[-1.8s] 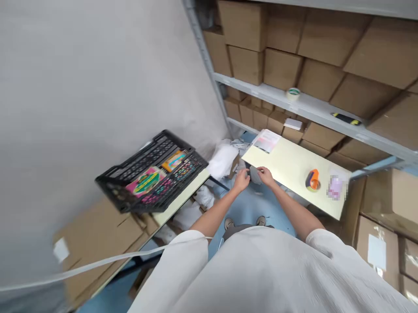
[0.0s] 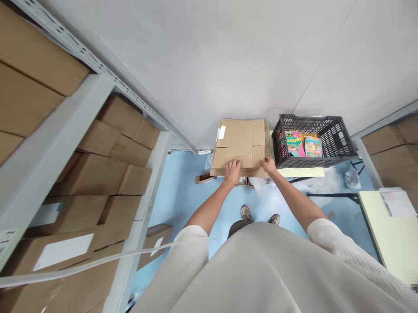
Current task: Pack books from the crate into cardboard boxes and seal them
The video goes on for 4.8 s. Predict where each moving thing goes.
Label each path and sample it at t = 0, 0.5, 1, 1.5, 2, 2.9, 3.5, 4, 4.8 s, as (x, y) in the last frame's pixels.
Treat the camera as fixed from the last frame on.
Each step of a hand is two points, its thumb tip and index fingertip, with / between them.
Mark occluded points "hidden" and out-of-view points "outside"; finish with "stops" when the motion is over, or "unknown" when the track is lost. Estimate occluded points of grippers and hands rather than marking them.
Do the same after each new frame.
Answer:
brown cardboard box: (240, 144) (261, 137) (328, 168) (408, 213) outside outside outside outside outside
left hand: (238, 170)/(242, 162) (247, 160)/(248, 151) (296, 167)/(297, 157) (356, 192)/(358, 183) (388, 197)/(389, 189) (383, 189)/(381, 186) outside unknown
right hand: (260, 159)/(261, 161) (285, 144)/(282, 144) (352, 165)/(346, 162) outside/(416, 211) outside outside outside outside outside

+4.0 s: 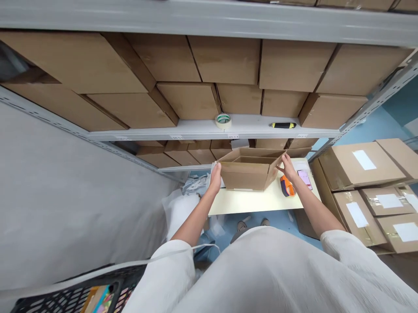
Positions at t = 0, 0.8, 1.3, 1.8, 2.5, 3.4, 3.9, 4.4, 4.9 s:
brown cardboard box: (251, 170) (257, 169) (258, 171) (257, 173) (257, 171) (258, 175) stops
orange and blue tape dispenser: (287, 186) (287, 186) (287, 186) (287, 186) (287, 186) (287, 186) (286, 185) (284, 185) (293, 174)
right hand: (282, 155)/(281, 151) (273, 162)/(275, 154) (275, 165)/(275, 153) (280, 159)/(275, 159) (276, 165)/(276, 159) (275, 169)/(273, 162) (286, 178)/(286, 178) (282, 188)/(285, 188) (296, 178)/(296, 177)

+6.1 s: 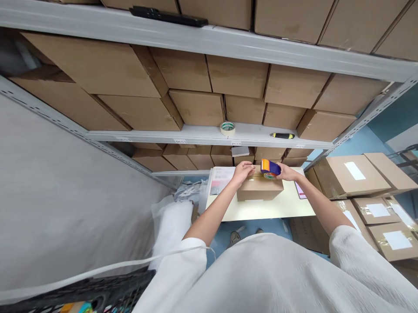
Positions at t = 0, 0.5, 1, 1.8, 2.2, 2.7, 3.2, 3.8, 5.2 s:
orange and blue tape dispenser: (270, 169) (265, 170) (260, 170) (254, 171) (254, 171) (256, 171) (275, 173) (301, 174) (288, 173)
left hand: (254, 166)/(252, 164) (253, 170)/(246, 161) (228, 172)/(217, 167) (237, 180)/(231, 177) (235, 182)/(236, 178) (242, 181)/(244, 169) (241, 183)/(243, 170) (241, 181)/(242, 170) (248, 179)/(244, 168)
right hand: (273, 179)/(270, 167) (270, 180)/(269, 171) (266, 179)/(266, 171) (262, 178)/(265, 171) (263, 178)/(265, 171) (264, 178)/(263, 170) (282, 179)/(283, 173) (305, 181)/(306, 176) (290, 178)/(288, 173)

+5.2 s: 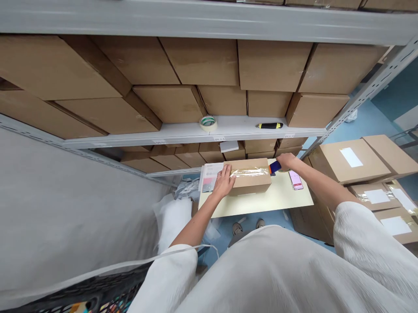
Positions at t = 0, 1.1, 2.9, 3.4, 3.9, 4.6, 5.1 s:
orange and blue tape dispenser: (276, 167) (282, 181) (283, 186) stops
right hand: (281, 170)/(279, 165) (284, 188)/(284, 187) (269, 177)/(271, 173) (274, 165)/(270, 164) (274, 166)/(272, 164) (264, 183)/(261, 161) (262, 185)/(259, 161)

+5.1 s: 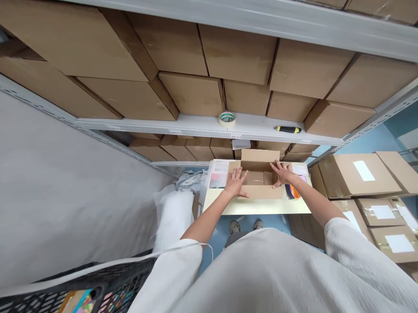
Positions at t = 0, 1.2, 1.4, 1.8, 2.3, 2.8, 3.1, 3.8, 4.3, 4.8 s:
white and pink books: (219, 174) (222, 174) (222, 173) (222, 172) (209, 167) (259, 165) (265, 173) stops
left hand: (248, 198)/(247, 171) (216, 179)/(207, 175) (216, 180)/(208, 175) (216, 180)/(211, 176) (202, 173)/(196, 170) (239, 164)/(239, 159) (249, 167)/(251, 164) (232, 177)/(233, 174) (246, 181)/(243, 176) (246, 178)/(238, 160)
right hand: (272, 189)/(270, 163) (274, 188)/(270, 164) (274, 188)/(270, 164) (274, 189)/(270, 164) (274, 189)/(269, 164) (272, 186)/(273, 162) (280, 186)/(283, 164) (281, 173)/(281, 171) (275, 175)/(279, 162) (273, 164)/(276, 152)

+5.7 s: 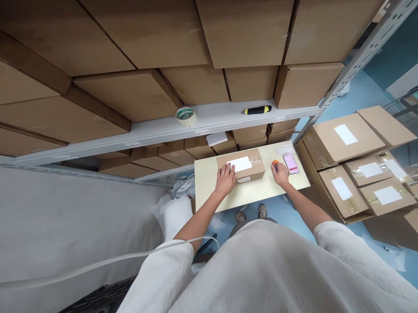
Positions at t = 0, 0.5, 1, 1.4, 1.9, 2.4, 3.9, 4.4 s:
orange and blue tape dispenser: (276, 167) (278, 169) (273, 148) (242, 155) (251, 156) (248, 155) (241, 158) (239, 159)
left hand: (235, 175)/(236, 165) (235, 176)/(235, 167) (235, 175)/(235, 166) (235, 175)/(236, 166) (232, 172)/(234, 164) (239, 156)/(232, 153) (220, 167)/(214, 169) (227, 170)/(223, 156)
right hand: (272, 166)/(273, 164) (277, 175)/(277, 174) (279, 152)/(277, 152) (246, 162)/(248, 156) (252, 165)/(253, 155) (250, 165)/(252, 156) (246, 164)/(248, 156) (245, 164)/(244, 156)

